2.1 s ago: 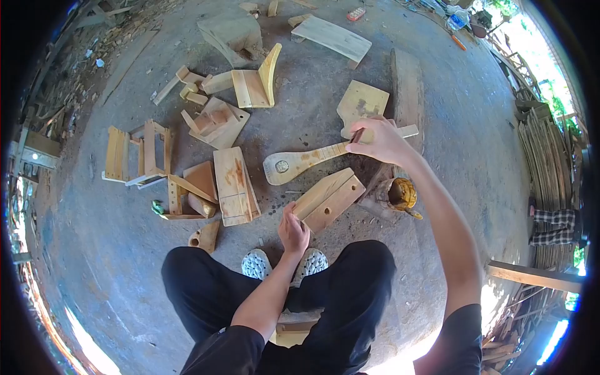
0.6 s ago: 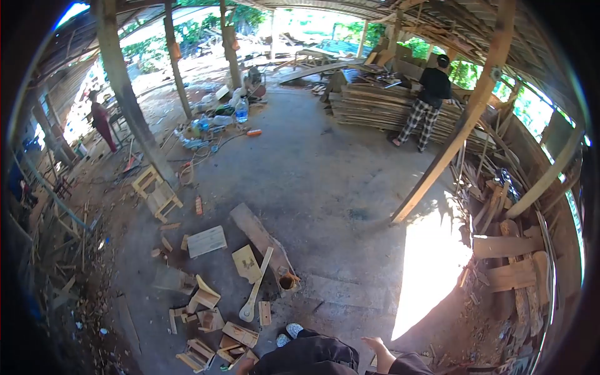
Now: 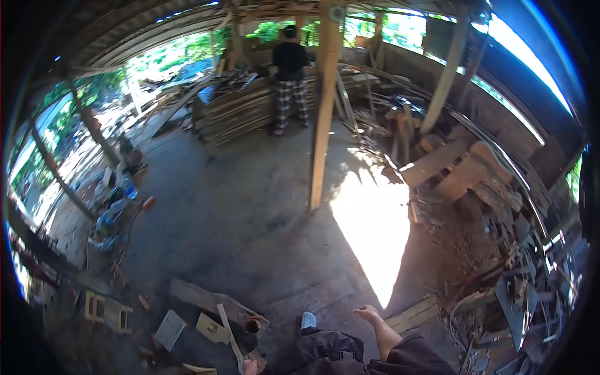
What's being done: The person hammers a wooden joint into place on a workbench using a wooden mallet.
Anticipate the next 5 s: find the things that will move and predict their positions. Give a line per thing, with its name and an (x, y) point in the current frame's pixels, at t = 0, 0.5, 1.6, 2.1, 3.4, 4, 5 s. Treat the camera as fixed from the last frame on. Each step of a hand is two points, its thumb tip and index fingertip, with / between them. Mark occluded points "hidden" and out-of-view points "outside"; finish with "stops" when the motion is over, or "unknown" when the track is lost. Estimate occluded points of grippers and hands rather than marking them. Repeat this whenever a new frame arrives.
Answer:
left hand: (257, 359)/(255, 360) (292, 284)/(285, 280) (429, 238)/(424, 237) (435, 229)/(430, 230) (471, 239)/(466, 239) (478, 231)/(472, 232) (469, 244)/(463, 246)
right hand: (352, 311)/(362, 312) (414, 289)/(419, 291) (478, 292)/(483, 298) (496, 255)/(499, 257) (520, 262)/(521, 266) (510, 259)/(516, 259) (521, 260)/(524, 262)

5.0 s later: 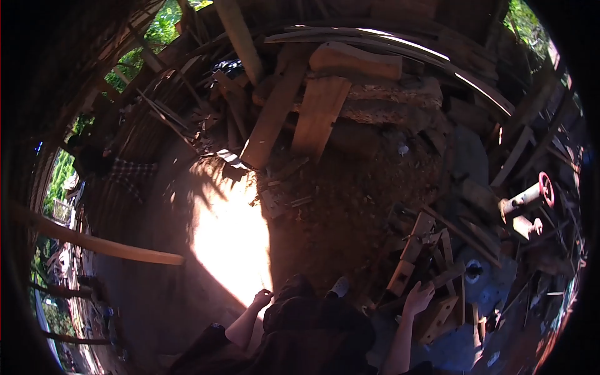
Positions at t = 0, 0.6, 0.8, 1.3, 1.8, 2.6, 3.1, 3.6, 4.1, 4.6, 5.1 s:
long wooden mallet: (437, 281) (428, 285) (425, 287) (435, 295) (446, 265) (449, 250) (451, 238) (419, 221) (388, 229) (409, 327) (419, 359)
wooden-handled chisel: (425, 266) (425, 266) (425, 266) (425, 266) hidden hidden hidden hidden (368, 253) (369, 304) (378, 314)
left hand: (275, 292)/(271, 293) (291, 269)/(288, 267) (296, 259)/(293, 258) (279, 230)/(276, 230) (287, 224)/(285, 223) (278, 268)/(275, 270) (317, 228)/(317, 226) (384, 244)/(385, 240) (356, 254)/(356, 257) (380, 288)/(371, 298) (403, 306)/(391, 314)
right hand: (421, 282)/(432, 282) (415, 289)/(421, 300) (414, 289)/(420, 298) (428, 283)/(427, 291) (427, 265)/(441, 264) (426, 265)/(436, 267) (422, 262)/(434, 265) (388, 249)/(403, 245) (349, 256)/(364, 259) (371, 330)/(378, 335) (398, 359)/(397, 366)

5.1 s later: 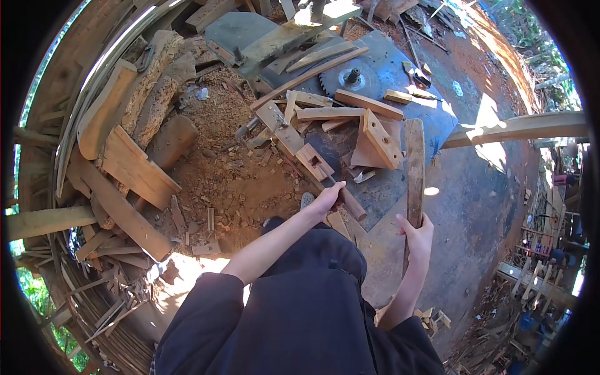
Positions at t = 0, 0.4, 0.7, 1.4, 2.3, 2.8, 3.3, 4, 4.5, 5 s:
long wooden mallet: (414, 183) (407, 174) (383, 162) (327, 141) (276, 139) (305, 129) (326, 131) (336, 126) (362, 134) (393, 153)
wooden-handled chisel: (345, 197) (346, 193) (343, 187) (320, 164) (291, 168) (302, 160) (314, 161) (322, 158) (334, 159) (359, 178)
left hand: (342, 180)/(344, 197) (341, 178)/(347, 192) (331, 173)/(341, 183) (294, 170)/(306, 170) (234, 189)/(243, 185) (233, 178)/(244, 176) (245, 169)/(256, 172) (256, 170)/(266, 171) (268, 174)/(276, 176) (304, 190)/(307, 195)
right hand: (398, 217)/(407, 218) (397, 209)/(406, 209) (376, 195)/(383, 200) (329, 185)/(337, 176) (301, 188)/(299, 170) (309, 184)/(314, 182) (317, 178)/(321, 174) (318, 161)/(320, 155) (353, 175)/(355, 169) (374, 179)/(385, 177)

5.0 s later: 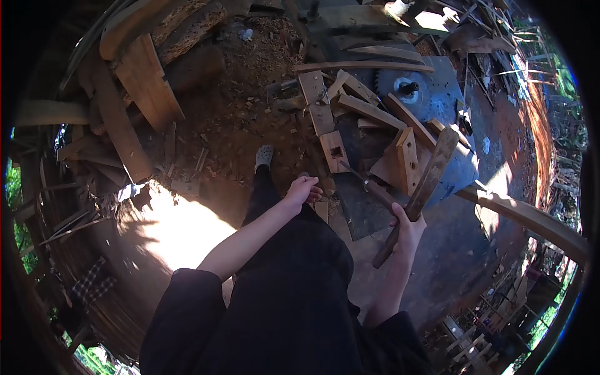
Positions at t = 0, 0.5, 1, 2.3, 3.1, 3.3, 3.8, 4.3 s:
long wooden mallet: (424, 187) (419, 174) (406, 149) (380, 123) (365, 220) (354, 244) (353, 246) (336, 238)
wooden-handled chisel: (371, 187) (369, 180) (364, 155) (348, 141) (347, 168) (348, 163) (347, 170) (345, 174)
left hand: (315, 177)/(316, 182) (322, 175)/(320, 167) (329, 145)/(345, 138) (347, 168)/(362, 163) (353, 181)/(351, 172) (355, 176)/(352, 167) (352, 183)/(350, 175) (347, 187)/(350, 181)
right hand: (394, 203)/(404, 205) (388, 192)/(397, 196) (379, 168)/(390, 179) (349, 140)/(363, 155) (322, 217)/(319, 235) (302, 232)/(301, 256) (300, 223)/(301, 240) (306, 226)/(301, 234)

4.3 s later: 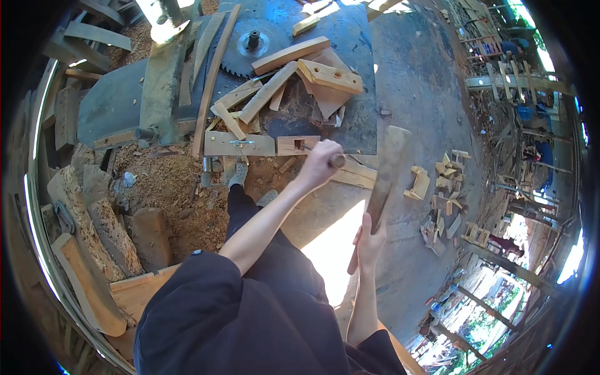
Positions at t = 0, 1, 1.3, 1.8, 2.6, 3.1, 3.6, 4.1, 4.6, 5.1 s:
long wooden mallet: (382, 192) (332, 191) (383, 196) (357, 191) (403, 201) (361, 206) (330, 194) stops
wooden-handled chisel: (331, 158) (314, 158) (321, 157) (333, 154) (340, 162) (298, 134) (297, 142) (303, 150) (301, 142) (309, 141)
left hand: (343, 162)/(340, 158) (330, 160)/(323, 158) (334, 159)/(328, 157) (345, 158)/(339, 153) (352, 167)/(352, 164) (315, 134)/(311, 137) (316, 146)/(313, 147) (320, 154)/(317, 154) (319, 146)/(316, 147) (324, 148)/(321, 147)
right hand: (364, 214)/(366, 218) (328, 199)/(330, 213) (356, 229)/(367, 222) (352, 221)/(354, 222) (388, 226)/(381, 229) (358, 222)/(353, 230) (327, 206)/(329, 214) stops

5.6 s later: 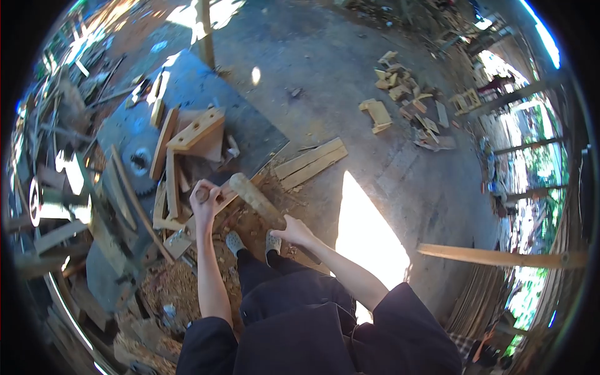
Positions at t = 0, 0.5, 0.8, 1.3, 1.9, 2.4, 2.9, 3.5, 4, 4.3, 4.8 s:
long wooden mallet: (262, 206) (269, 210) (276, 210) (413, 228) (427, 195) (455, 175) (456, 177) (463, 184) (445, 198) (440, 196) (441, 193)
wooden-handled chisel: (203, 195) (202, 196) (216, 197) (306, 165) (409, 169) (446, 165) (450, 171) (459, 181) (442, 196) (438, 194) (440, 191)
left hand: (218, 189)/(215, 191) (216, 189)/(213, 193) (231, 188)/(226, 196) (320, 170)/(309, 177) (417, 173)/(414, 164) (450, 171)/(450, 168) (460, 145)/(454, 147) (433, 137)/(430, 138) (425, 142)/(420, 141) (420, 144)/(416, 142) (431, 140)/(428, 139)
right hand: (272, 232)/(284, 218) (273, 234)/(285, 226) (283, 236)/(293, 231) (409, 227)/(402, 234) (428, 193)/(423, 193) (454, 171)/(450, 171) (453, 171)/(451, 173) (459, 179)/(458, 181) (441, 193)/(441, 196) stops

